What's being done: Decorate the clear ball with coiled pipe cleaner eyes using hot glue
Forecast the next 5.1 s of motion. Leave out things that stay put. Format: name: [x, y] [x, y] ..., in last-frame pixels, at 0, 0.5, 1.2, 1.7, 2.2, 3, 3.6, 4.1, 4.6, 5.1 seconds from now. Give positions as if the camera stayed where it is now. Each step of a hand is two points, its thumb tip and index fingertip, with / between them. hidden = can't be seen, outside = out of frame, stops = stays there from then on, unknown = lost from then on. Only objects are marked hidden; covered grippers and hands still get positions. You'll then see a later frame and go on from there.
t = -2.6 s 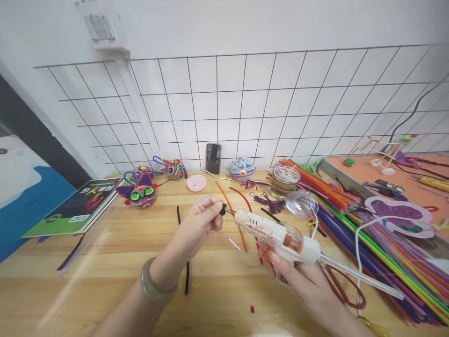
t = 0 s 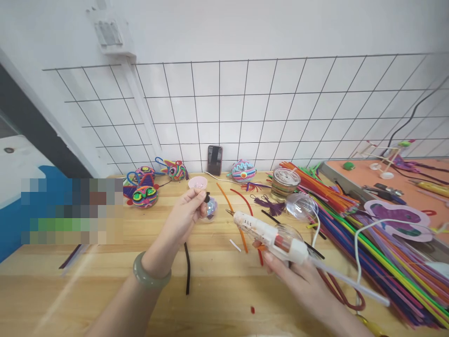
black pipe cleaner coil: [207, 198] [224, 209] [262, 239] [269, 245] [267, 249] [261, 252] [258, 248] stops
white hot glue gun: [272, 239] [232, 278] [241, 283] stops
left hand: [209, 192]/[206, 199] [223, 202]/[220, 211] [261, 229]/[260, 243] [269, 238]/[268, 250] [269, 243]/[264, 247] [266, 244]/[258, 248] [261, 241]/[256, 243] [259, 241]/[255, 244] [260, 241]/[259, 248] [260, 242]/[258, 247]
right hand: [265, 255]/[263, 263] [253, 292]/[233, 265] [267, 252]/[266, 256] [270, 248]/[271, 259] [272, 250]/[271, 262] [265, 252]/[265, 263] [260, 245]/[261, 260] stops

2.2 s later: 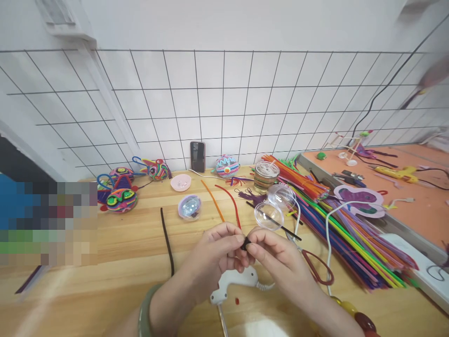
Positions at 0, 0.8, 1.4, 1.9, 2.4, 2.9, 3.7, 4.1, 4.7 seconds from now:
black pipe cleaner coil: [245, 243] [240, 247] [238, 243] stops
right hand: [250, 244]/[249, 255] [244, 246]/[244, 257] [239, 240]/[241, 254] stops

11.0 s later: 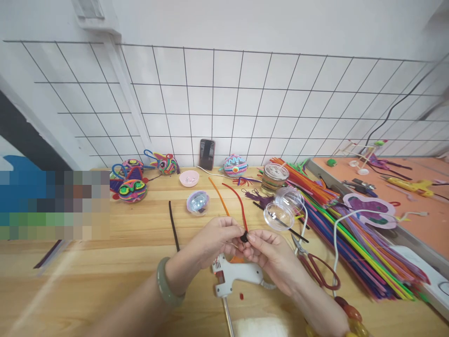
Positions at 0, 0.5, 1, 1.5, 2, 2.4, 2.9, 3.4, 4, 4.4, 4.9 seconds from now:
left hand: [250, 232]/[245, 236] [254, 230]/[245, 234] [253, 228]/[247, 234] [253, 228]/[247, 235] [252, 230]/[247, 237] [251, 233]/[248, 239] [248, 236]/[248, 241] [248, 239]/[245, 244] [244, 241]/[242, 246] [245, 231]/[242, 236] [245, 233]/[244, 239]
right hand: [247, 236]/[246, 241] [248, 235]/[249, 240] [250, 233]/[250, 237] [249, 233]/[249, 237] [247, 233]/[248, 236] [246, 236]/[248, 233] [245, 238]/[249, 237] [246, 238]/[249, 237] [245, 241]/[247, 227] [249, 235]/[252, 218] [252, 240]/[257, 220]

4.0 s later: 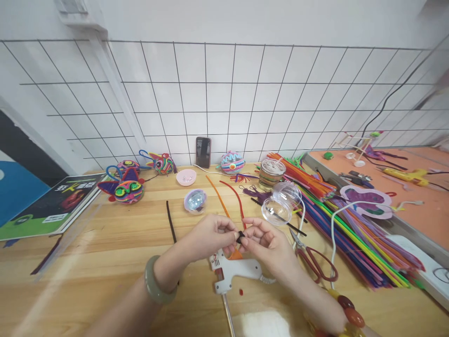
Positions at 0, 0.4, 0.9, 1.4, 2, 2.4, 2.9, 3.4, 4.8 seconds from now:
black pipe cleaner coil: [240, 237] [239, 228] [242, 228] [235, 220] [228, 213] [222, 208] [232, 218] [238, 226] [244, 236]
left hand: [241, 238]/[239, 243] [241, 228]/[239, 233] [242, 230]/[242, 235] [235, 220]/[233, 228] [230, 212]/[225, 221] [224, 209]/[219, 216] [234, 218]/[230, 225] [239, 225]/[235, 232] [250, 236]/[243, 243]
right hand: [242, 238]/[244, 223] [246, 231]/[248, 214] [250, 237]/[253, 216] [254, 235]/[254, 216] [257, 228]/[256, 239] [287, 210]/[284, 219] [262, 221]/[262, 229] [257, 224]/[255, 219] [245, 241]/[245, 235]

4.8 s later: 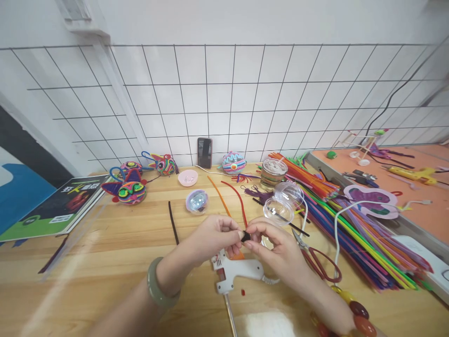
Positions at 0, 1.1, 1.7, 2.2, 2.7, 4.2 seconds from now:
left hand: [251, 236]/[244, 243] [247, 231]/[245, 239] [246, 229]/[245, 240] [246, 228]/[246, 239] [246, 229]/[243, 242] [245, 232]/[243, 246]
right hand: [247, 241]/[246, 235] [250, 237]/[248, 232] [251, 235]/[250, 233] [251, 236]/[250, 232] [251, 235]/[251, 232] [253, 230]/[251, 240]

